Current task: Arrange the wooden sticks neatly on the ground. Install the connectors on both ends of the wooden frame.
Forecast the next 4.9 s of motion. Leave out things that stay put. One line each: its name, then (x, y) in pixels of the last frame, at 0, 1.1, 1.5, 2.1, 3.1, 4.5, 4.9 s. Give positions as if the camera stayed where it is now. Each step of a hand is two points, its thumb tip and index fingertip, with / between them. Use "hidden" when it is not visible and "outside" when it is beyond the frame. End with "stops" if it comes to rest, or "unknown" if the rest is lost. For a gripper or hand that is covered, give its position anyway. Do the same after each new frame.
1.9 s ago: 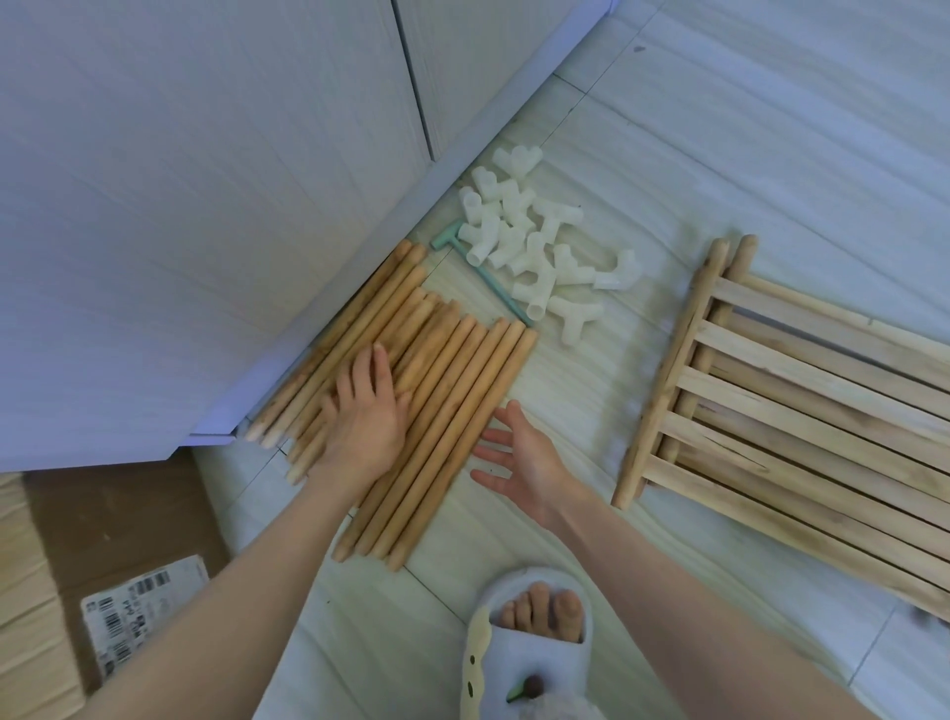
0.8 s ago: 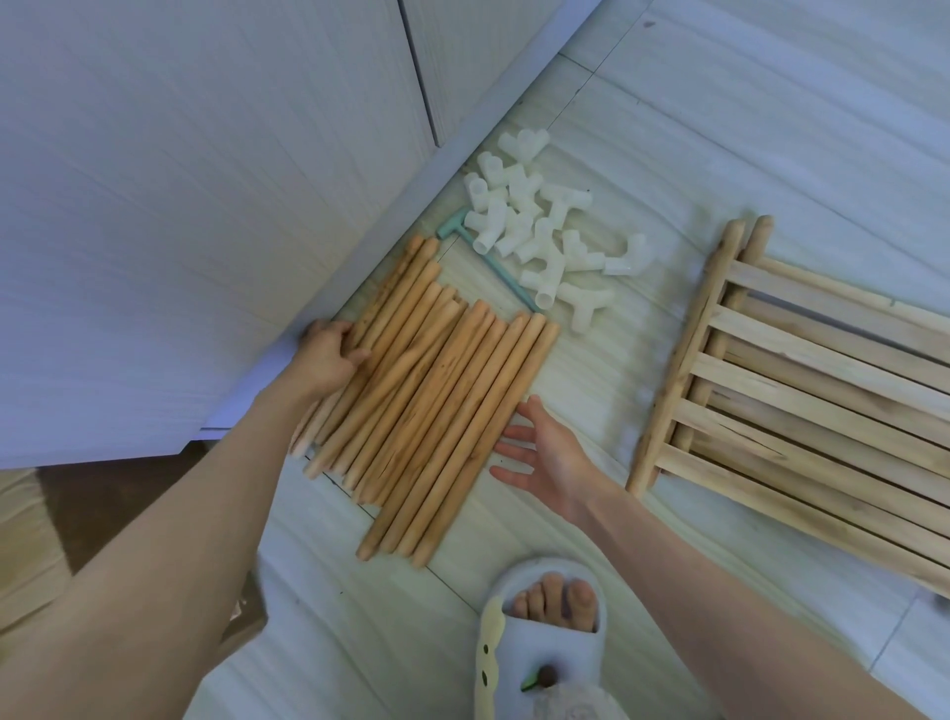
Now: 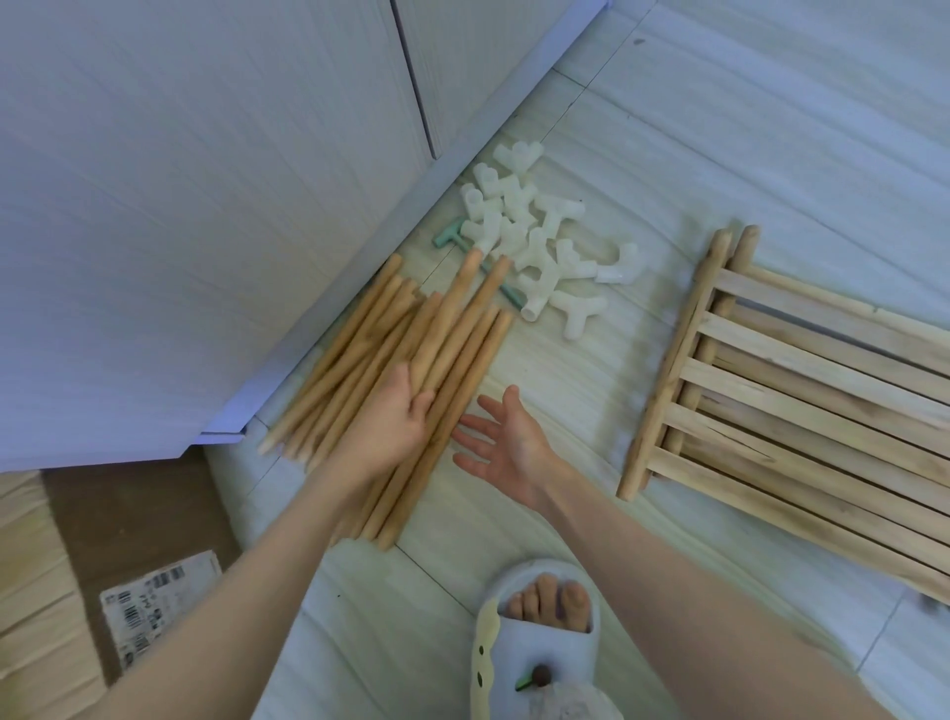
bunch of wooden sticks: (393, 389) (399, 404) (409, 401) (404, 403) (407, 378) stops
slatted wooden frame: (816, 413) (816, 413) (816, 413) (816, 413) (898, 458) outside outside
stack of slatted wooden frames: (839, 386) (839, 386) (839, 386) (839, 386) (839, 386) outside outside
left hand: (433, 382)/(424, 370) (368, 363)/(329, 334) (382, 355)/(353, 323) (417, 391)/(394, 346) (644, 513)/(653, 436) (765, 294)/(744, 262) (811, 313)/(798, 307)
right hand: (507, 385)/(473, 398) (521, 403)/(496, 412) (522, 401)/(496, 409) (522, 399)/(496, 410) (715, 460)/(725, 418) (892, 337)/(906, 311) outside

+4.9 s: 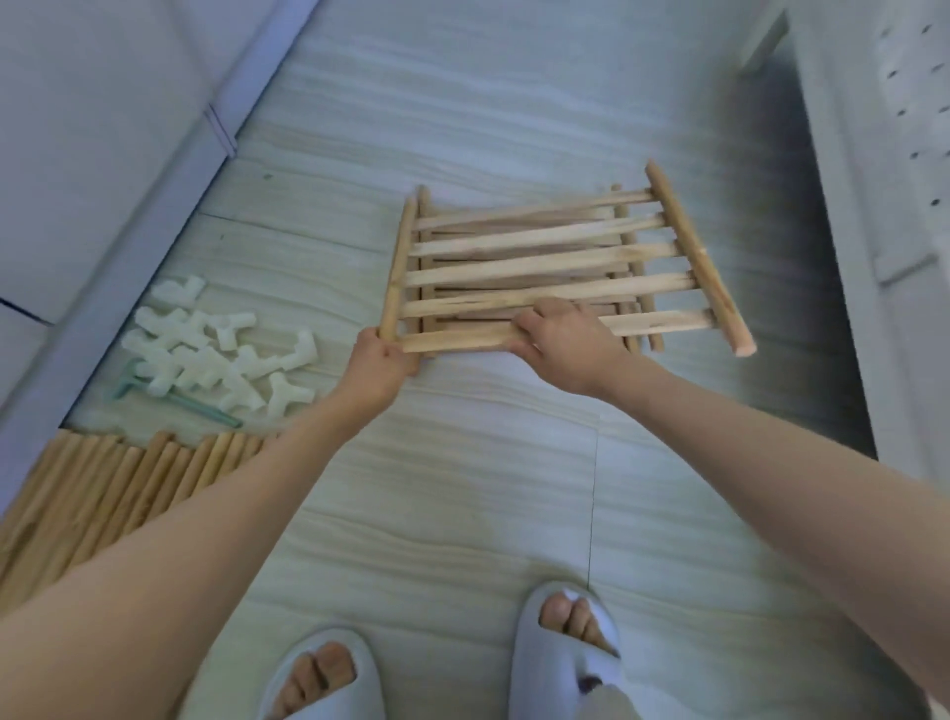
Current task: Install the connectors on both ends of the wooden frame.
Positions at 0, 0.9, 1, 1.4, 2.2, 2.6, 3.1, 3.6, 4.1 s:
slatted wooden frame: (546, 267) (553, 426) (553, 395) (529, 356) (507, 382) (510, 319) (516, 319) (582, 456) (601, 485)
white plastic connector: (287, 393) (287, 393) (287, 393) (287, 393) (287, 393) (287, 393) (328, 416) (255, 283) (334, 315)
left hand: (394, 341)/(398, 338) (396, 457)/(386, 447) (402, 423)/(393, 416) (394, 356)/(386, 376) (370, 380)/(372, 358) (263, 421)/(266, 363) (313, 420)/(320, 398) (282, 271)/(289, 272) (336, 320)/(355, 284)
right hand: (506, 336)/(516, 320) (523, 471)/(531, 465) (524, 439)/(528, 435) (503, 449)/(507, 430) (398, 230)/(409, 243) (358, 267)/(375, 268) (357, 259)/(365, 251) (390, 352)/(401, 355) (395, 358)/(404, 351)

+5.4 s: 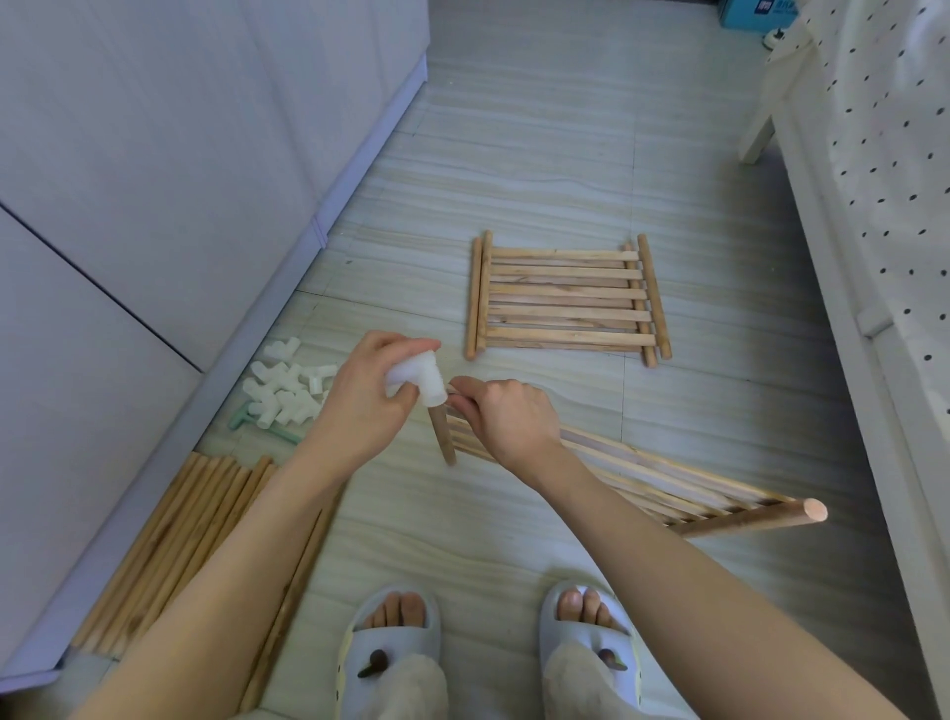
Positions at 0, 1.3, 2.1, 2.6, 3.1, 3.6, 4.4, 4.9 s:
slatted wooden frame: (601, 472) (598, 473) (597, 472) (598, 471) (603, 473) (599, 449) (598, 447) (594, 435)
white plastic connector: (420, 374) (433, 350) (444, 372) (452, 376) (455, 386) (469, 368) (458, 386) (447, 361)
left hand: (405, 381)/(440, 340) (411, 324)/(448, 323) (426, 337)/(454, 357) (433, 315)/(450, 360) (433, 333)/(458, 368) (460, 318)/(448, 353) (447, 347)/(439, 374) (340, 487)/(338, 477)
right hand: (450, 386)/(457, 387) (450, 386)/(460, 390) (451, 385)/(457, 381) (448, 387)/(473, 395) (448, 391)/(464, 395) (450, 378)/(475, 388) (446, 389)/(469, 393) (448, 370)/(472, 371)

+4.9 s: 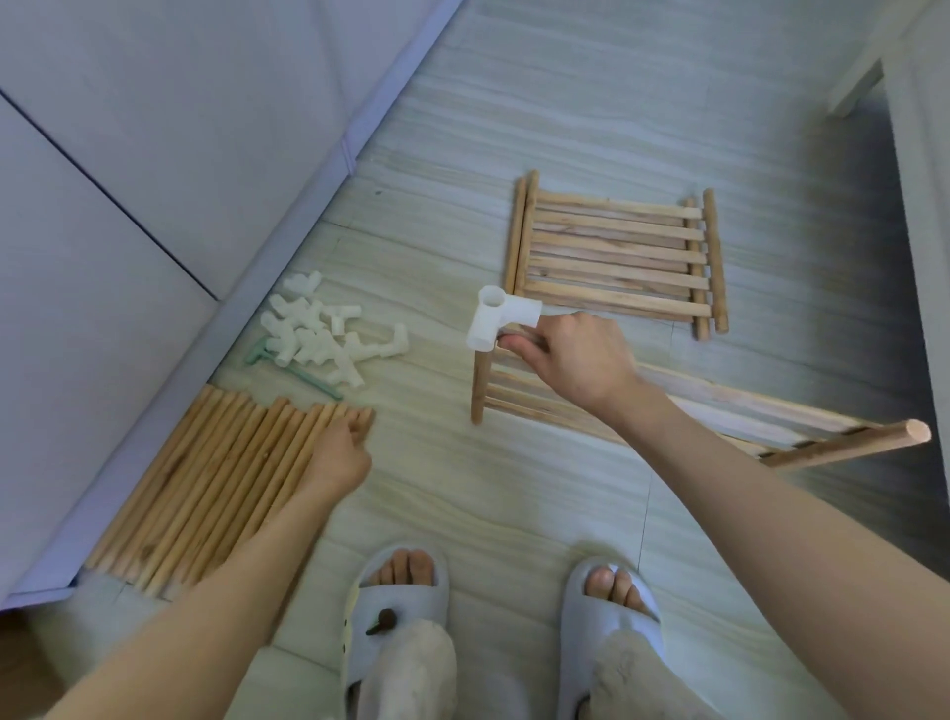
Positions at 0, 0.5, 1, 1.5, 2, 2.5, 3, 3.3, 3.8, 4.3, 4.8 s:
white plastic connector: (497, 315) (499, 325) (499, 323) (512, 335) (525, 325) (525, 313) (518, 318) (519, 320) (520, 321) (520, 319) (534, 321)
single wooden stick: (316, 523) (344, 498) (424, 323) (539, 321) (618, 268) (787, 345) (742, 368) (741, 359) (735, 358) (725, 358) (735, 361)
left hand: (362, 438)/(359, 426) (357, 467)/(352, 458) (355, 232)/(367, 235) (459, 223)/(462, 247) (501, 247)/(527, 298) (506, 243)/(522, 297) (499, 245)/(512, 302) (500, 247)/(513, 303) (505, 255)/(525, 314) (516, 261)/(545, 308) (517, 273)/(544, 310)
right hand: (499, 325)/(522, 328) (496, 335)/(511, 335) (496, 337)/(521, 355) (572, 281)/(545, 334) (628, 305)/(619, 304) (745, 338)/(790, 358) (721, 366)/(766, 391) (723, 358)/(759, 379) (702, 360)/(728, 358) (672, 354)/(710, 371) (678, 344)/(709, 368)

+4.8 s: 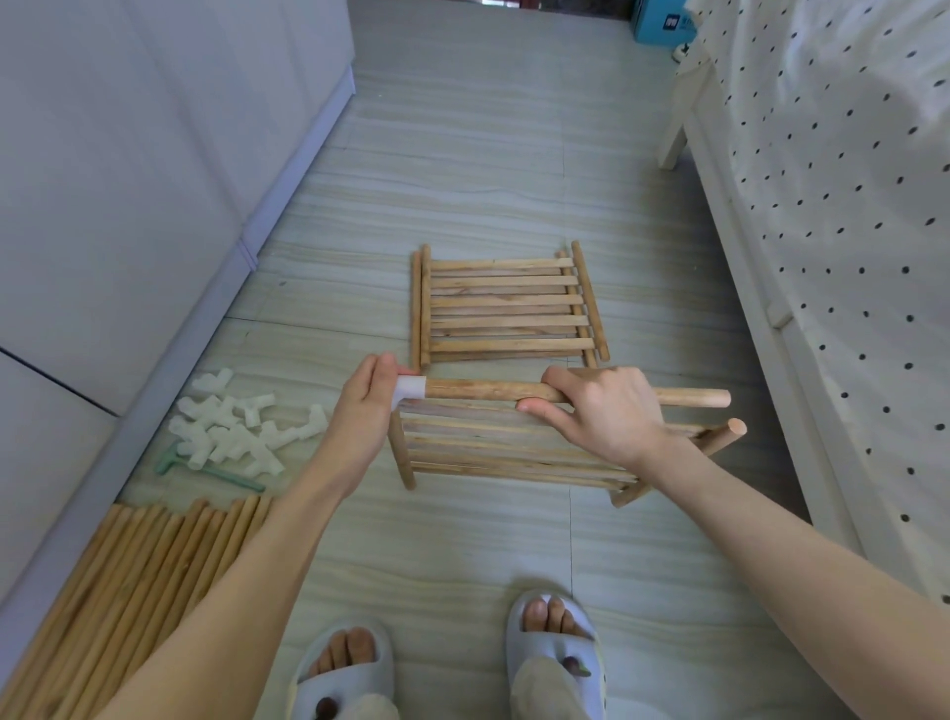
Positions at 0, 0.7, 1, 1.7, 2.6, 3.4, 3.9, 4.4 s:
slatted wooden frame: (531, 445) (531, 452) (528, 454) (468, 388) (463, 392) (478, 404) (486, 427) (491, 430)
white plastic connector: (407, 389) (406, 389) (403, 398) (377, 374) (362, 375) hidden hidden hidden
white plastic connector: (263, 460) (263, 460) (263, 460) (263, 460) (275, 467) (392, 338) (402, 385) (629, 332)
single wooden stick: (572, 393) (575, 408) (568, 404) (499, 318) (504, 324) (503, 334) (525, 350) (481, 364)
left hand: (386, 351)/(413, 378) (378, 352)/(403, 380) (369, 362)/(394, 383) (344, 344)/(379, 358) (271, 460)/(259, 454) (357, 333)/(348, 332) (375, 367)/(365, 363) (371, 369)/(387, 350)
right hand: (520, 389)/(560, 401) (516, 403)/(553, 409) (512, 406)/(550, 405) (440, 391)/(446, 366) (443, 383)/(422, 356) (440, 396)/(428, 380) (399, 388)/(393, 360) (627, 328)/(626, 329)

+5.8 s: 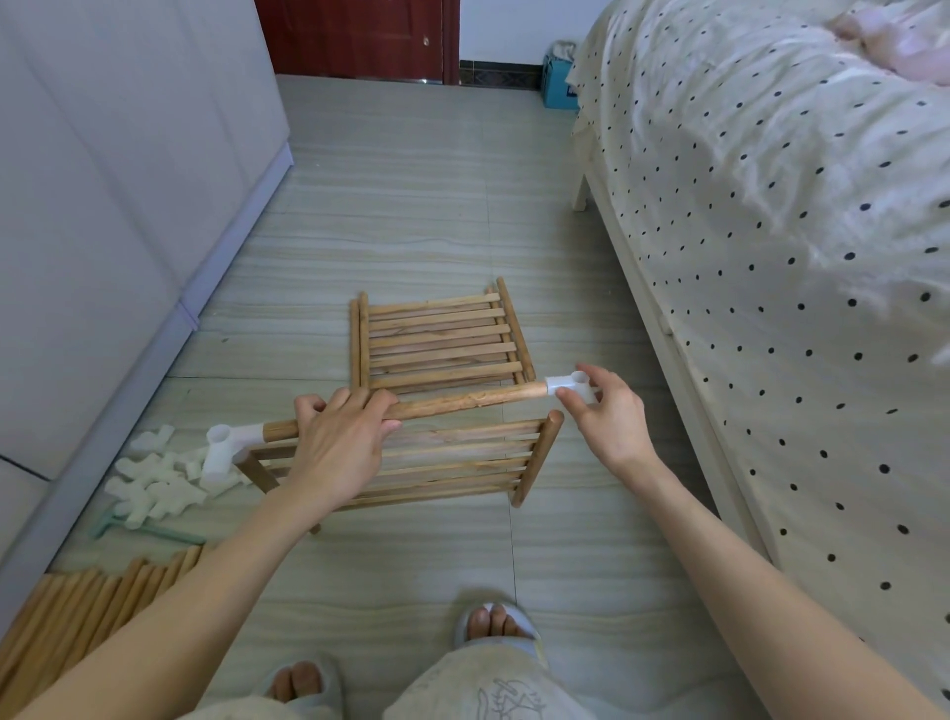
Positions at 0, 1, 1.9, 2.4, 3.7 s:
slatted wooden frame: (416, 460) (407, 460) (501, 497) (465, 520) (470, 562)
white plastic connector: (227, 448) (214, 445) (357, 612) (321, 609) (310, 621)
white plastic connector: (572, 386) (544, 377) (364, 416) (343, 436) (320, 480)
single wooden stick: (408, 410) (386, 400) (356, 518) (322, 526) (309, 567)
left hand: (391, 410)/(392, 395) (380, 397)/(387, 380) (352, 388)/(364, 394) (336, 414)/(341, 419) (330, 459)/(327, 472)
right hand: (558, 385)/(576, 359) (547, 429)/(530, 404) (387, 438)/(402, 420) (355, 464)/(372, 443) (355, 490)/(386, 475)

